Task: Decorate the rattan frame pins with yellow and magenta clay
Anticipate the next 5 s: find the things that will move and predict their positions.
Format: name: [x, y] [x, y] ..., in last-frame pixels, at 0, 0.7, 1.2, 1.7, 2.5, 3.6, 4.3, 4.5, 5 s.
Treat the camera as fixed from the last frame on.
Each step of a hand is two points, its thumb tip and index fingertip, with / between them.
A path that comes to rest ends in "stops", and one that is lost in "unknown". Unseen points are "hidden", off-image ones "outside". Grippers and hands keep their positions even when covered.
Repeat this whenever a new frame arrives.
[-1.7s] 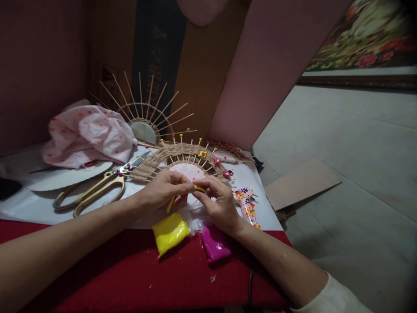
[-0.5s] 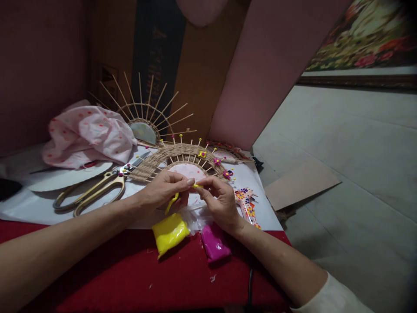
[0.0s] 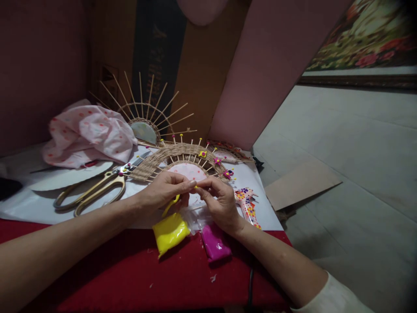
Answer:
thin yellow clay strip: [195, 188] [194, 188] [195, 189] [194, 190] [195, 192] [177, 201] stops

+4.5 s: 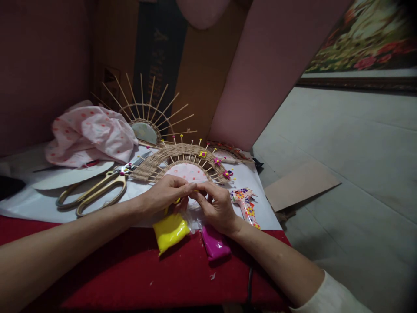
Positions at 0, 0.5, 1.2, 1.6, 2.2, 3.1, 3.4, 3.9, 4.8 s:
thin yellow clay strip: [178, 200] [178, 201] [192, 190] [191, 188] [194, 188] [195, 184] [187, 189] [188, 187] [188, 192]
left hand: [199, 184]/[189, 205] [200, 185]/[189, 204] [197, 180]/[188, 204] [197, 179]/[186, 202] [196, 183]/[186, 198] [196, 182]/[191, 199] [197, 183]/[195, 189] [198, 191]/[195, 191] [197, 186]/[197, 198]
right hand: [194, 193]/[190, 191] [194, 193]/[189, 191] [193, 193]/[189, 189] [194, 192]/[190, 188] [196, 190]/[193, 189] [197, 187]/[195, 188] [199, 185]/[198, 185] [197, 188]/[195, 186] [199, 185]/[198, 185]

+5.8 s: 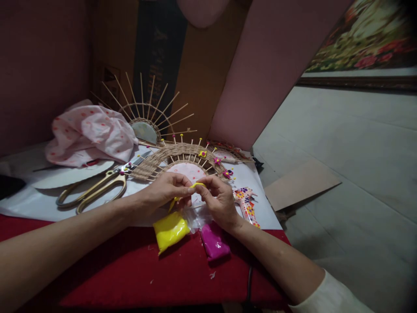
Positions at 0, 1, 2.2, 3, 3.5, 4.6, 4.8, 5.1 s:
thin yellow clay strip: [194, 185] [196, 184] [194, 186] [193, 186] [173, 204] [194, 187] stops
left hand: [198, 191]/[191, 196] [199, 187]/[193, 199] [201, 190]/[192, 202] [200, 189]/[192, 202] [199, 187]/[192, 198] [197, 184]/[189, 198] [198, 187]/[190, 196] [198, 182]/[189, 197]

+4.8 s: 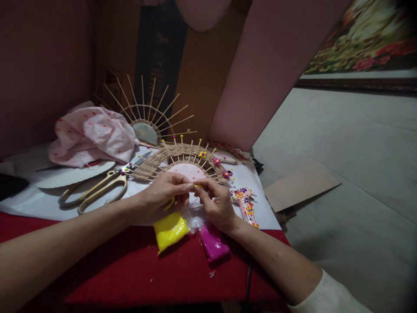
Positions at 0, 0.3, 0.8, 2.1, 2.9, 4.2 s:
thin yellow clay strip: [195, 187] [194, 186] [195, 187] [172, 206] [195, 186] [194, 185]

